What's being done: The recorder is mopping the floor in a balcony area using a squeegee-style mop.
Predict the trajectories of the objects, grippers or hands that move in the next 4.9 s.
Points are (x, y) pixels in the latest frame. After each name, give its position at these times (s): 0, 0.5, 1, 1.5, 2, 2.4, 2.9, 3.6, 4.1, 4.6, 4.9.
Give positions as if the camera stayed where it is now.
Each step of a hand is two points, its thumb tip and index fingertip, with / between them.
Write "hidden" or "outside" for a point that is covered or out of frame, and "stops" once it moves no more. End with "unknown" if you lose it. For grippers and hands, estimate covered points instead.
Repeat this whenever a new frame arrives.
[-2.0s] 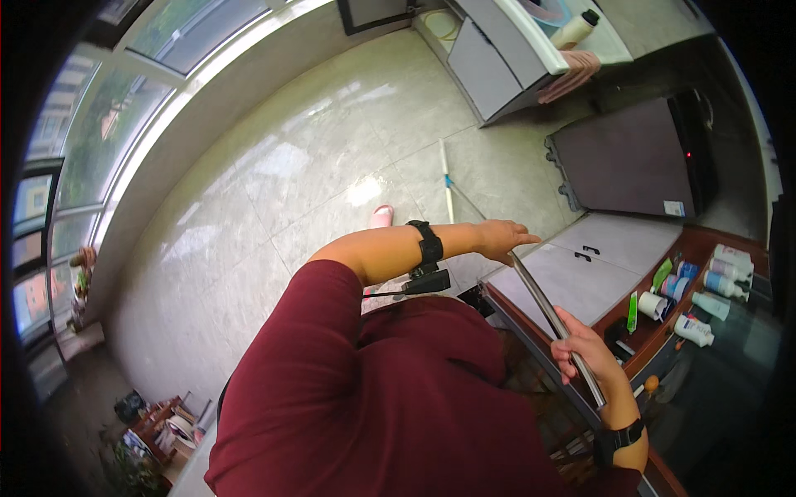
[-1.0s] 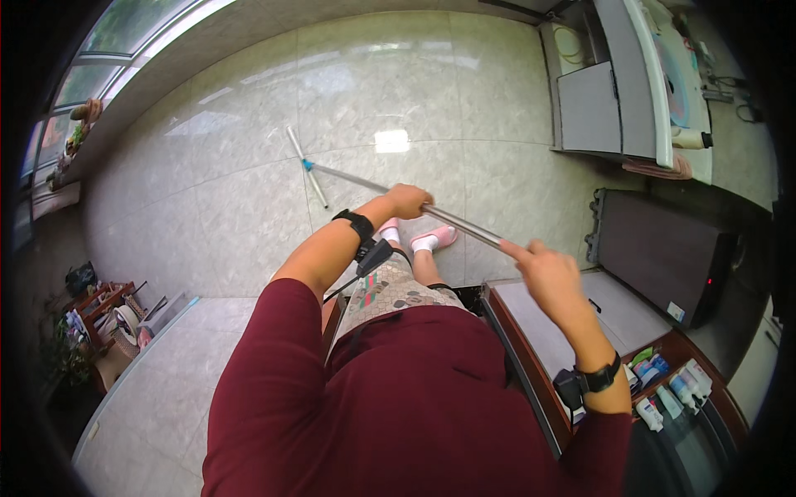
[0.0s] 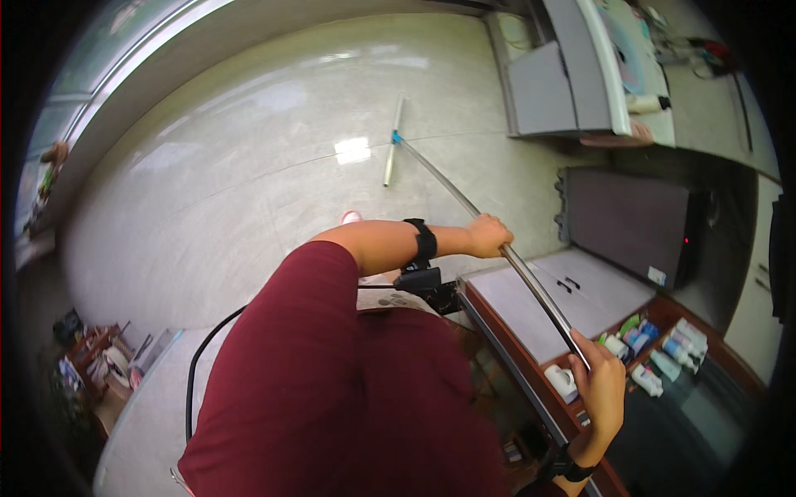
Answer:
squeegee mop with metal handle: (474, 211) (269, 204) (240, 310) (218, 222) (211, 234) (213, 236) (161, 190) (171, 317) (119, 269) (158, 326) (135, 290)
left hand: (499, 255)/(500, 248) (322, 195)/(322, 189) (274, 276)/(272, 275) (269, 169)/(265, 165) (258, 193)/(254, 190) (254, 202)/(254, 200) (200, 137)/(195, 133) (194, 277)/(190, 272) (140, 206)/(137, 206) (181, 292)/(180, 291) (159, 247)/(157, 247)
right hand: (577, 360)/(578, 333) (420, 220)/(384, 205) (255, 255)/(247, 267) (226, 195)/(204, 194) (238, 154)/(218, 161) (216, 145)/(199, 161) (129, 109)/(114, 121) (124, 279)/(122, 277) (67, 285)/(66, 291) (120, 290)/(121, 296) (83, 249)/(84, 253)

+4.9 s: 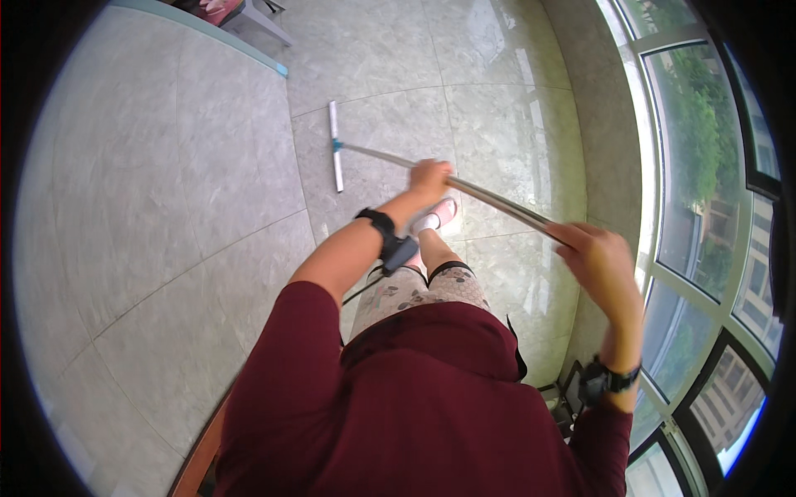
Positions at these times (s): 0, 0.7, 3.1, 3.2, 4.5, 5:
squeegee mop with metal handle: (413, 166) (450, 95) outside outside outside outside
left hand: (448, 183)/(449, 177) (483, 135)/(482, 127) (467, 3)/outside (452, 0)/outside outside outside
right hand: (564, 250)/(557, 231) (613, 204)/(608, 177) outside outside outside unknown

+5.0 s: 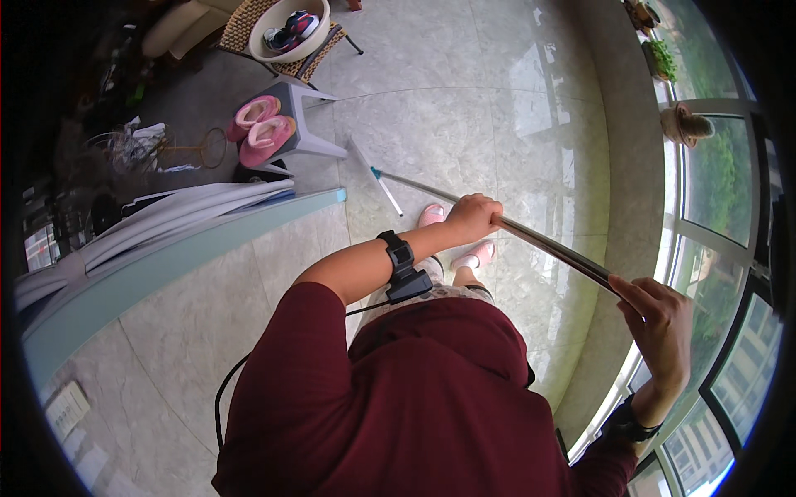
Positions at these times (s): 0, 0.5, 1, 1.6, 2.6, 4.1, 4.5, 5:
squeegee mop with metal handle: (455, 200) (433, 215) (371, 171) (346, 179) (504, 242) (429, 145) (543, 130) (427, 95)
left hand: (497, 225)/(494, 220) (479, 224)/(476, 221) (428, 172)/(422, 171) (393, 183)/(393, 180) (531, 255)/(530, 250) (464, 170)/(467, 166) (569, 174)/(575, 171) (444, 128)/(447, 126)
right hand: (628, 304)/(621, 279) (618, 283)/(607, 264) (574, 255)/(549, 232) (478, 230)/(449, 211) (627, 343)/(626, 326) (582, 192)/(574, 174) (662, 257)/(658, 223) (560, 180)/(554, 157)

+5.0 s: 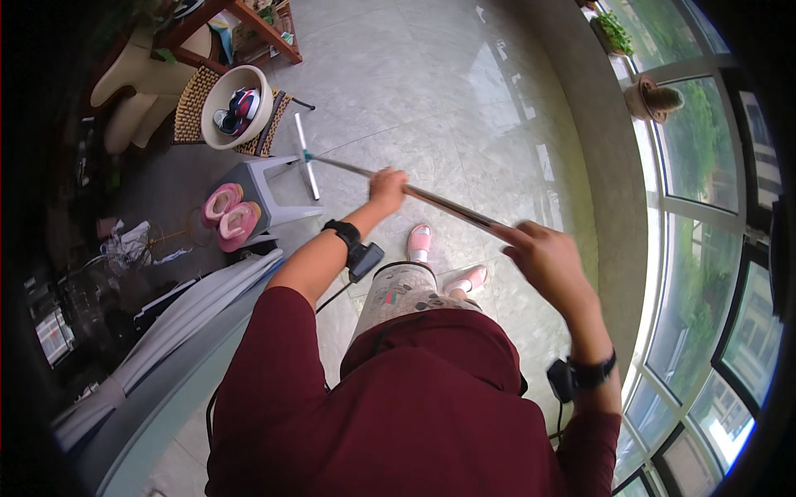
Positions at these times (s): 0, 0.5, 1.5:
squeegee mop with metal handle: (372, 175) (475, 163) (370, 49)
left hand: (402, 188)/(403, 186) (510, 190)/(515, 188) (390, 79)/(392, 78)
right hand: (509, 252)/(500, 231) (614, 276)/(616, 243) (485, 43)/(472, 30)

